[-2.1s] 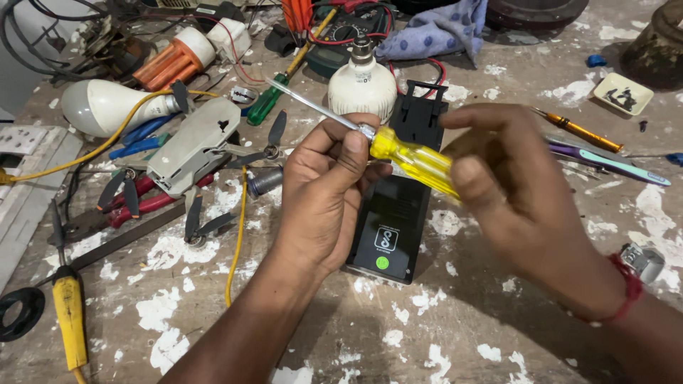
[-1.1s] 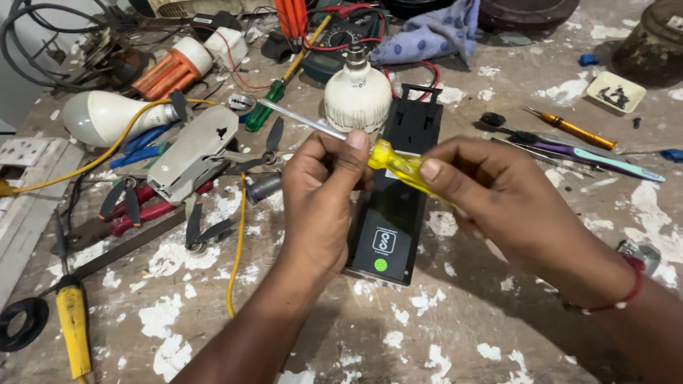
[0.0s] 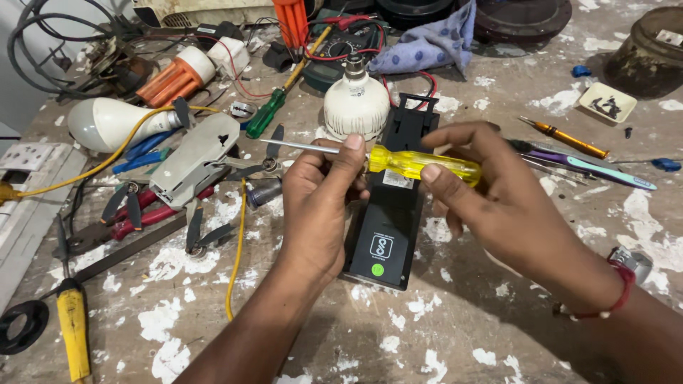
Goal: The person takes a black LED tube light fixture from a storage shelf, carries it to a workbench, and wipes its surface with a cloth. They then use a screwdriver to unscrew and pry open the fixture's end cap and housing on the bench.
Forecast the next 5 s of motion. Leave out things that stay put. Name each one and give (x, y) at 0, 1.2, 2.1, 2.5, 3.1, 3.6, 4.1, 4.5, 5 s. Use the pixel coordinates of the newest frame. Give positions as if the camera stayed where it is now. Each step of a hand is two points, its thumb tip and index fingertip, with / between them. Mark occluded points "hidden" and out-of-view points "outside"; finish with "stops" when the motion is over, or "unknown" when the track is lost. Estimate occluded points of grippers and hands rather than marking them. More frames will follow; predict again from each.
yellow screwdriver handle: (423, 166) (474, 126) (451, 145) (451, 150) (454, 151) (455, 158) (444, 159) (432, 157) (429, 173)
steel screwdriver shaft: (307, 147) (294, 132) (325, 142) (323, 146) (331, 149) (337, 159) (318, 145) (311, 146) (304, 157)
left hand: (355, 140)/(359, 160) (290, 121)/(300, 130) (334, 138)/(333, 139) (337, 140)/(333, 143) (350, 147)/(348, 145) (369, 160)/(363, 155) (349, 149)/(346, 145) (368, 152)/(363, 152) (374, 159)/(361, 146)
right hand: (424, 174)/(424, 148) (499, 122)/(487, 123) (478, 135)/(465, 154) (470, 153)/(453, 151) (478, 145)/(455, 152) (483, 144)/(456, 162) (469, 152)/(445, 169) (453, 155)/(433, 156) (459, 145)/(432, 198)

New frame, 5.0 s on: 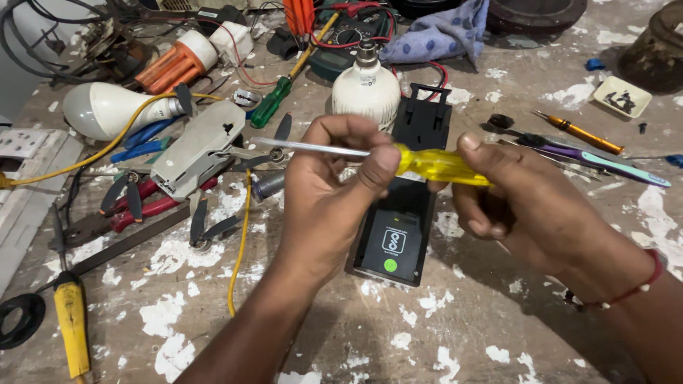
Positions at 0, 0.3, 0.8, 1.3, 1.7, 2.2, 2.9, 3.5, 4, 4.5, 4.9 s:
yellow screwdriver handle: (446, 166) (445, 164) (444, 163) (446, 166) (446, 165) (447, 162) (443, 175) (446, 181) (449, 175) (448, 161) (509, 118)
steel screwdriver shaft: (315, 148) (317, 137) (315, 130) (314, 131) (314, 128) (315, 124) (303, 138) (303, 158) (316, 148) (327, 134) (256, 116)
left hand: (391, 151)/(376, 138) (391, 157)/(375, 125) (385, 160)/(372, 107) (386, 167)/(368, 136) (332, 130)/(366, 133) (361, 144)/(370, 129) (388, 160)/(381, 133) (401, 178)/(397, 137) (399, 170)/(392, 148) (321, 122)/(342, 122) (237, 99)/(267, 106)
right hand: (478, 138)/(446, 193) (479, 132)/(444, 194) (482, 130)/(447, 192) (483, 133)/(451, 203) (487, 132)/(451, 200) (484, 128)/(453, 193) (478, 141)/(445, 209) (475, 145)/(451, 210) (472, 143)/(454, 206) (489, 131)/(455, 192) (538, 87)/(512, 149)

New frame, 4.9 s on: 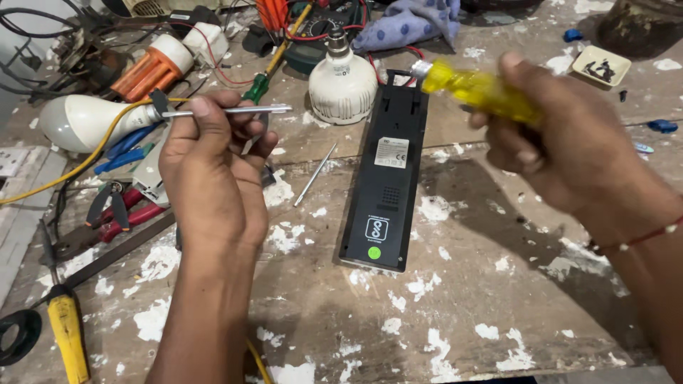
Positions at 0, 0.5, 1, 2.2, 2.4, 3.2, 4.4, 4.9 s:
yellow screwdriver handle: (480, 93) (450, 133) (455, 135) (478, 134) (479, 133) (468, 135) (456, 159) (453, 191)
steel screwdriver shaft: (226, 111) (309, 129) (305, 125) (322, 146) (322, 147) (317, 135) (304, 137) (341, 137)
left hand: (205, 96)/(237, 100) (290, 118)/(317, 119) (288, 116)/(315, 115) (329, 151)/(348, 141) (330, 149)/(349, 139) (318, 132)/(336, 119) (354, 150)/(356, 128) (383, 156)/(383, 143)
right hand: (506, 59)/(486, 124) (470, 104)/(463, 155) (474, 104)/(466, 151) (507, 119)/(477, 128) (507, 121)/(479, 128) (496, 121)/(475, 133) (476, 136)/(446, 183) (445, 157)/(420, 186)

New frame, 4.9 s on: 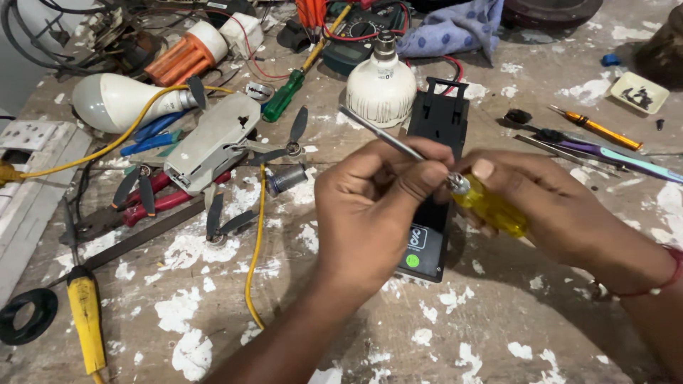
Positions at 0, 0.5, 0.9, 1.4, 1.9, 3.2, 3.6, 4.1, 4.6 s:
yellow screwdriver handle: (489, 205) (487, 197) (485, 195) (488, 200) (481, 200) (482, 194) (481, 195) (469, 214) (457, 200)
steel screwdriver shaft: (393, 141) (382, 150) (378, 148) (383, 144) (363, 152) (367, 139) (352, 145) (363, 127) (332, 115)
left hand: (435, 163)/(435, 150) (437, 173)/(434, 162) (424, 163)/(420, 156) (454, 188)/(459, 164) (456, 196)/(421, 190) (438, 182)/(441, 162) (440, 181)/(427, 170) (437, 178)/(422, 169) (405, 158)/(396, 159)
right hand: (487, 170)/(452, 196) (463, 205)/(457, 180) (461, 205)/(459, 180) (467, 201)/(459, 176) (463, 215)/(475, 176) (458, 211)/(472, 169) (453, 215)/(467, 170) (466, 192)/(432, 198) (464, 184)/(433, 203)

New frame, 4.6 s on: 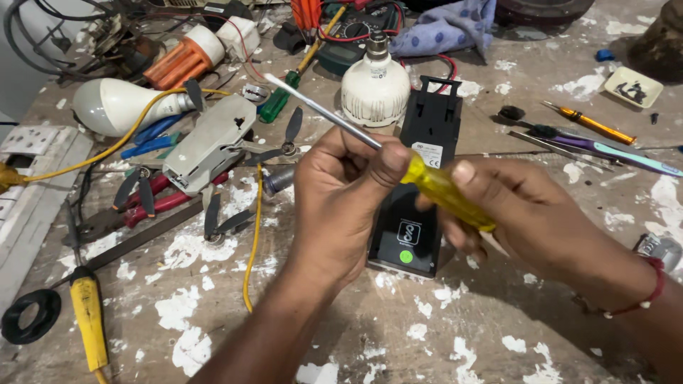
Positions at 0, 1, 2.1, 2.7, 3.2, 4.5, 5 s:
yellow screwdriver handle: (446, 192) (445, 178) (487, 150) (606, 77) (573, 89) (621, 148) (649, 179)
steel screwdriver shaft: (323, 111) (311, 109) (346, 116) (470, 176) (461, 175) (472, 242) (484, 253)
left hand: (393, 151)/(386, 153) (374, 137)/(377, 141) (288, 107)/(302, 109) (389, 163)/(384, 159) (407, 168)/(384, 156) (425, 181)/(397, 150) (423, 183)/(401, 148)
right hand: (452, 175)/(425, 196) (454, 195)/(435, 169) (492, 152)/(475, 149) (678, 30)/(592, 79) (629, 43)/(577, 81) (662, 126)/(613, 125) (649, 221)/(604, 162)

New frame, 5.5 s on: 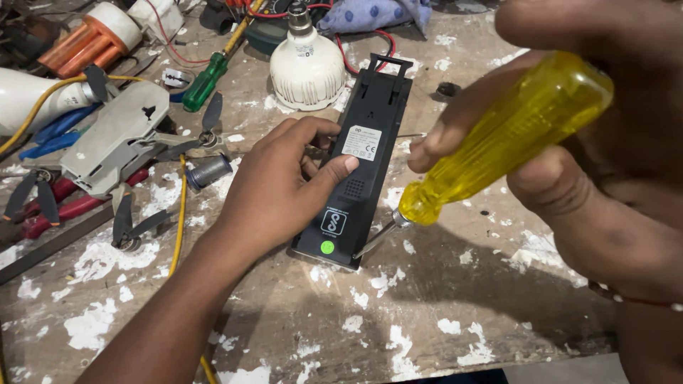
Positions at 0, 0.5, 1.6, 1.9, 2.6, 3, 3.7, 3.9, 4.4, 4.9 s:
yellow screwdriver handle: (502, 137) (490, 50) (466, 66) (446, 89) (433, 84) (377, 76) (363, 62) (357, 56) (365, 55) (358, 65)
steel screwdriver shaft: (376, 238) (394, 183) (350, 172) (331, 188) (318, 195) (324, 198) (317, 193) stops
black rectangular light fixture: (354, 162) (354, 166) (360, 137) (360, 139) (354, 144) (355, 156) stops
left hand: (352, 165)/(335, 132) (362, 201)/(326, 143) (311, 163)/(299, 131) (310, 181)/(283, 170) (315, 189)/(281, 185) (302, 177)/(282, 188) stops
right hand: (518, 166)/(519, 21) (491, 68)/(494, 2) (522, 62)/(488, 53) (473, 102)/(444, 81) (431, 127)/outside (365, 120)/outside (345, 96)/outside (343, 97)/outside (355, 83)/outside (349, 103)/outside

